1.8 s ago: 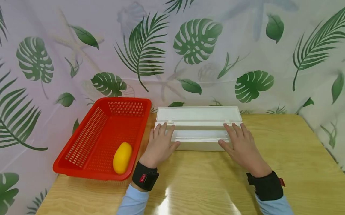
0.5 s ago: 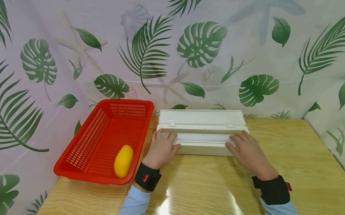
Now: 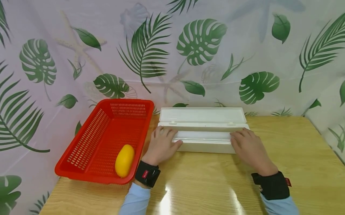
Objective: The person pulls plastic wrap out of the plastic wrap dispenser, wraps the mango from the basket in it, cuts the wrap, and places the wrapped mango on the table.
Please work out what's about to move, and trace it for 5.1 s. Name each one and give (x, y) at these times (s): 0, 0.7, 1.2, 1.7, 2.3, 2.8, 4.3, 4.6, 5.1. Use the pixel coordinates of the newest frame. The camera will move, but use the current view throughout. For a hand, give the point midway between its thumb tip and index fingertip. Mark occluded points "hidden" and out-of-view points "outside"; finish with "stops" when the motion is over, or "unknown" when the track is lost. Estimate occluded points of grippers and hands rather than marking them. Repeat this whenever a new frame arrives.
left hand: (184, 134) (183, 130) (183, 132) (180, 131) stops
right hand: (231, 135) (232, 131) (234, 131) (235, 128) (236, 129) (235, 129) (238, 134) stops

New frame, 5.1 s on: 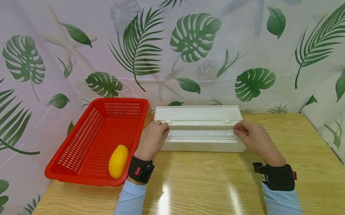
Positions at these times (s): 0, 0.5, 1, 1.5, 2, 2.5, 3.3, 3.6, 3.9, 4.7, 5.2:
right hand: (234, 129) (235, 127) (236, 125) (238, 123) (238, 123) (239, 123) (239, 122) (240, 122) stops

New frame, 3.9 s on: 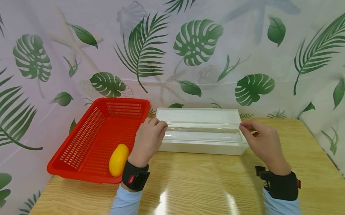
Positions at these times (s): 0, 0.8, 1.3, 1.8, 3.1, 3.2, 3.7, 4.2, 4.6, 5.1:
right hand: (240, 126) (240, 126) (242, 126) (244, 127) (248, 129) (248, 129) (248, 129) (249, 129) stops

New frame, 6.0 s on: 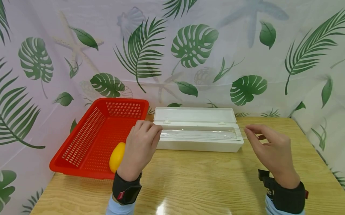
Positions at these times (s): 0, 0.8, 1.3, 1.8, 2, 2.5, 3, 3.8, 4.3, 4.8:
clear plastic wrap sheet: (202, 133) (202, 133) (202, 136) (202, 139) (202, 141) stops
left hand: (168, 130) (168, 130) (168, 133) (167, 138) (167, 141) (167, 145) (166, 147) (165, 147) stops
right hand: (246, 128) (248, 130) (249, 133) (250, 143) (250, 147) (252, 149) (253, 152) (255, 149) stops

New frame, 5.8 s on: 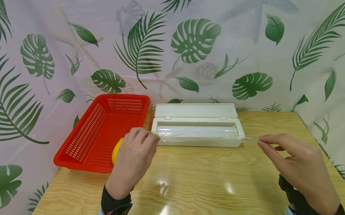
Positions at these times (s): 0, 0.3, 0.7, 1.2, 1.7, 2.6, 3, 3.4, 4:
clear plastic wrap sheet: (203, 137) (203, 139) (202, 151) (200, 158) (199, 159) (198, 161) stops
left hand: (164, 139) (164, 142) (165, 156) (169, 165) unknown
right hand: (258, 141) (256, 145) (250, 163) (238, 166) (233, 165) (229, 177) (229, 178) (231, 178) (237, 157)

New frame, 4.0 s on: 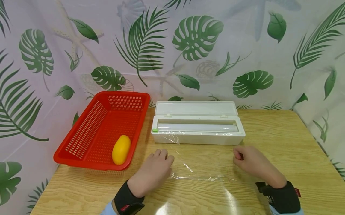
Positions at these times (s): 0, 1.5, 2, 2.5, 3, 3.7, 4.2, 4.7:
yellow mango: (121, 150) (121, 150) (121, 150) (121, 150) (122, 149) (122, 148) (123, 140) (120, 127)
left hand: (175, 160) (140, 140) (135, 138) (133, 142) (138, 144) (138, 142) (137, 137) (132, 127)

